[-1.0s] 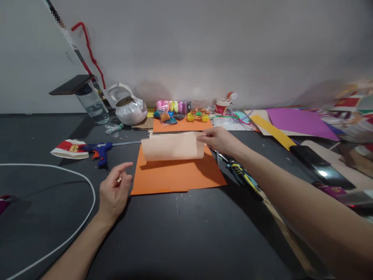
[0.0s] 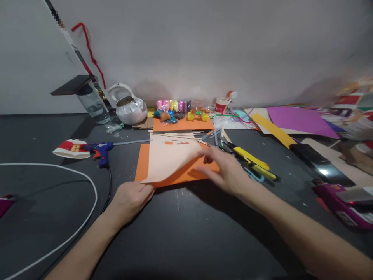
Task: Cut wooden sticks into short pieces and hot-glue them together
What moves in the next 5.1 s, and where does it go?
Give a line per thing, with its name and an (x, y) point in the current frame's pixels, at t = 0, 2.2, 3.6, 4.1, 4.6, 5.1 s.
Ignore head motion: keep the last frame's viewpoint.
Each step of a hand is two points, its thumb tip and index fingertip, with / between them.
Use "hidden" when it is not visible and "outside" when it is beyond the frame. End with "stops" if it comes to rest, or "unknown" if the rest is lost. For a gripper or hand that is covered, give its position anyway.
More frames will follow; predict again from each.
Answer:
large orange paper sheet: (178, 170) (183, 251) (173, 197) stops
bunch of short wooden sticks: hidden hidden (172, 180) (168, 173) (171, 179) (173, 186)
left hand: (151, 188)/(148, 195) (149, 183)/(147, 186) (170, 165)/(179, 166) (166, 161)/(176, 161) (173, 169)/(180, 167) (180, 179)/(186, 174)
right hand: (197, 166)/(196, 155) outside (177, 185)/(171, 168) (172, 176)/(171, 177) (171, 183)/(170, 171) (175, 189)/(166, 175)

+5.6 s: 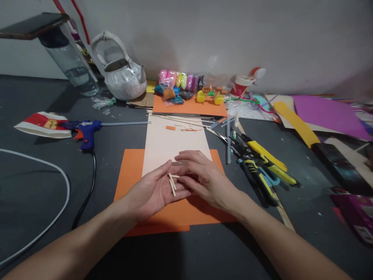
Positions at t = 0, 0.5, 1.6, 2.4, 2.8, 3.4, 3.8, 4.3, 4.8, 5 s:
bunch of short wooden sticks: (173, 183) (174, 184) (171, 178) (175, 172) (175, 170) (178, 180) (181, 179) (180, 182) (181, 185) (181, 187)
left hand: (173, 161)/(187, 163) (173, 161)/(190, 162) (171, 161)/(183, 162) (176, 163)/(174, 162) (179, 166)/(180, 159) (184, 170)/(187, 166) (187, 175)/(193, 175) (185, 179)/(190, 189) (186, 183)/(184, 198) (187, 183)/(183, 200)
right hand: (180, 175)/(172, 173) (174, 200)/(166, 173) (173, 180)/(172, 186) (180, 168)/(177, 173) (178, 167)/(174, 168) (174, 190)/(165, 165) (173, 191)/(168, 170) (176, 195)/(169, 172) (177, 203)/(171, 173) (175, 203)/(171, 177)

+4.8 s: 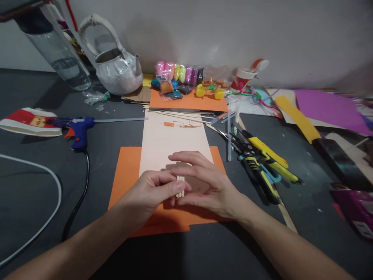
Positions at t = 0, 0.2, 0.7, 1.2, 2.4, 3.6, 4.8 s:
left hand: (185, 183)/(184, 199) (187, 183)/(183, 202) (191, 187)/(187, 208) (191, 189)/(194, 201) (188, 185)/(175, 209) (187, 182)/(193, 193) (188, 183)/(180, 207)

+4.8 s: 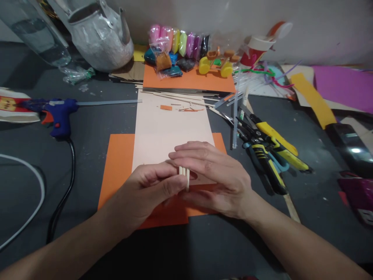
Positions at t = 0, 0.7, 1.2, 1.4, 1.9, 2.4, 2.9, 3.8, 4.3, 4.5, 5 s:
bunch of short wooden sticks: (184, 177) (183, 180) (194, 181) (193, 182) (194, 173) (184, 171) (188, 176) (194, 190) (198, 204) (191, 198) (190, 192)
black and yellow shears: (261, 153) (261, 153) (261, 153) (261, 153) (261, 153) (261, 153) (261, 153) (292, 163) hidden hidden (259, 198)
left hand: (189, 176)/(178, 204) (184, 185)/(183, 205) (189, 187)/(194, 192) (186, 187)/(192, 196) (193, 187)/(200, 185) (184, 174)/(190, 190) (183, 180)/(189, 208) (189, 194)/(202, 212) (201, 212)/(199, 232) (193, 202)/(190, 221) (193, 191)/(184, 212)
right hand: (175, 196)/(171, 167) (179, 183)/(183, 185) (195, 163)/(201, 172) (196, 165)/(202, 174) (196, 158)/(205, 170) (191, 159)/(194, 169) (250, 167)/(271, 155) (272, 165)/(282, 146) (258, 209)/(238, 168) (244, 205)/(220, 169) (235, 203)/(219, 174)

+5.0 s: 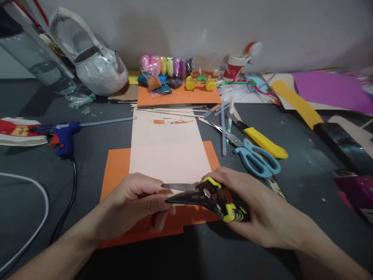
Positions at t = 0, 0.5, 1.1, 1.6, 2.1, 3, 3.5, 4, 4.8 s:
bunch of short wooden sticks: (175, 199) (179, 206) (177, 190) (177, 192) (175, 188) (178, 190) (177, 197) (174, 197) (176, 190)
black and yellow shears: (210, 196) (210, 199) (211, 196) (217, 186) (212, 194) (213, 191) (214, 197) (218, 191) (216, 193)
left hand: (176, 197)/(171, 219) (176, 201)/(171, 226) (173, 190)/(161, 220) (175, 189)/(175, 209) (169, 187)/(167, 211) (173, 187)/(171, 213) (173, 193)/(167, 218) (173, 191)/(166, 218) (170, 187)/(170, 204)
right hand: (225, 208)/(206, 181) (221, 205)/(208, 191) (222, 207)/(210, 185) (217, 200)/(212, 191) (219, 203)/(214, 196) (218, 198)/(214, 193) (220, 206)/(213, 199) (219, 202)/(213, 192) (218, 202)/(213, 189)

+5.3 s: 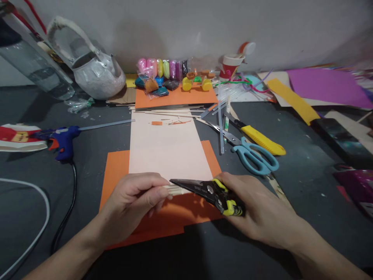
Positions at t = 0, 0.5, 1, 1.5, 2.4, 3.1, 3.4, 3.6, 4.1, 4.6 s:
bunch of short wooden sticks: (174, 190) (172, 187) (174, 182) (174, 186) (175, 188) (175, 192) (174, 190) (169, 184) (171, 186) (170, 175)
black and yellow shears: (211, 192) (209, 192) (209, 186) (209, 190) (210, 193) (212, 194) (219, 181) (211, 188) (210, 191) (216, 166)
left hand: (168, 185)/(161, 210) (168, 184)/(166, 203) (166, 182)/(163, 203) (163, 183)/(165, 203) (169, 185)/(169, 204) (171, 190)/(167, 211) (169, 186)/(168, 205) (162, 184)/(166, 199) (165, 183)/(162, 204) (163, 176)/(167, 185)
right hand: (221, 200)/(215, 196) (218, 203)/(214, 198) (213, 198)/(213, 192) (218, 201)/(215, 195) (220, 204)/(215, 199) (225, 205)/(216, 201) (219, 196)/(218, 189) (219, 200)/(216, 191) (218, 202)/(213, 197) (213, 181)/(220, 172)

